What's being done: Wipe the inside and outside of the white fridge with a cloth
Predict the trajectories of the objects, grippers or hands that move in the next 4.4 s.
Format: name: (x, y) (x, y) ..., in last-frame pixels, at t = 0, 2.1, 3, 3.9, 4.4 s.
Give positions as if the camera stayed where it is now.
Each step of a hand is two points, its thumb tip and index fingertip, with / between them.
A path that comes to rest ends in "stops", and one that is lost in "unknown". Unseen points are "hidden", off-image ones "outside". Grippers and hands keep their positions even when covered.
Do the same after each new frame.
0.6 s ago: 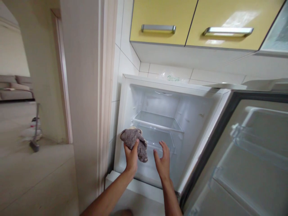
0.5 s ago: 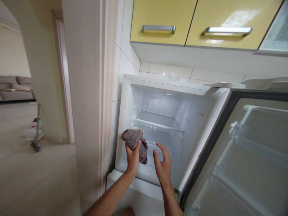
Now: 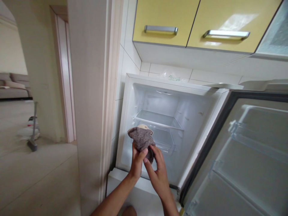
gray patterned cloth: (142, 139) (139, 105) (145, 98) (171, 104) (161, 106)
left hand: (146, 148)/(141, 138) (128, 117)/(121, 112) (127, 118)/(121, 117) stops
right hand: (147, 158)/(149, 146) (139, 105)/(145, 99) (145, 98)/(147, 93) (169, 103)/(172, 100) unknown

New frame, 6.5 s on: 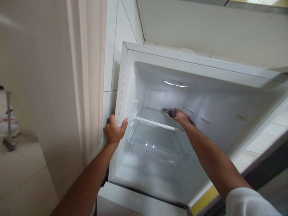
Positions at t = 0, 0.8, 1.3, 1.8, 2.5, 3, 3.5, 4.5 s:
gray patterned cloth: (172, 113) (159, 118) (146, 110) (174, 114) (190, 99) (194, 99) (199, 98) hidden
right hand: (174, 116)/(177, 112) (161, 120)/(159, 116) (149, 114)/(148, 108) (180, 117)/(179, 113) (197, 95)/(194, 94) unknown

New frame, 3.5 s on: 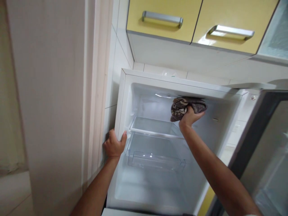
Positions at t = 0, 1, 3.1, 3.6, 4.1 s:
gray patterned cloth: (185, 107) hidden outside outside outside
left hand: (124, 131)/(115, 131) (125, 133)/(117, 131) outside unknown

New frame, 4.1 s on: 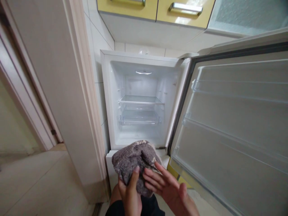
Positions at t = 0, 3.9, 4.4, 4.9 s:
gray patterned cloth: (136, 164) hidden hidden (116, 181)
white upper fridge door: (230, 132) (134, 105) (144, 105) (143, 104)
right hand: (185, 183)/(155, 166) (138, 149)/(131, 138) (136, 136)/(127, 125) (136, 146)/(129, 133)

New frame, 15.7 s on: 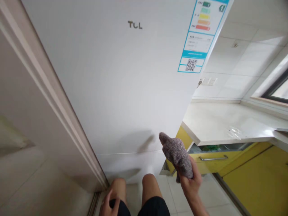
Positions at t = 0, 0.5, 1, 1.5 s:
gray patterned cloth: (177, 155) (114, 155) outside outside
white upper fridge door: (124, 75) (124, 75) (124, 75) (135, 81)
left hand: (119, 193)/(115, 190) (116, 171)/(102, 156) outside outside
right hand: (180, 165)/(183, 156) (118, 192)/(107, 174) (85, 198)/(70, 189) (89, 144)/(85, 139)

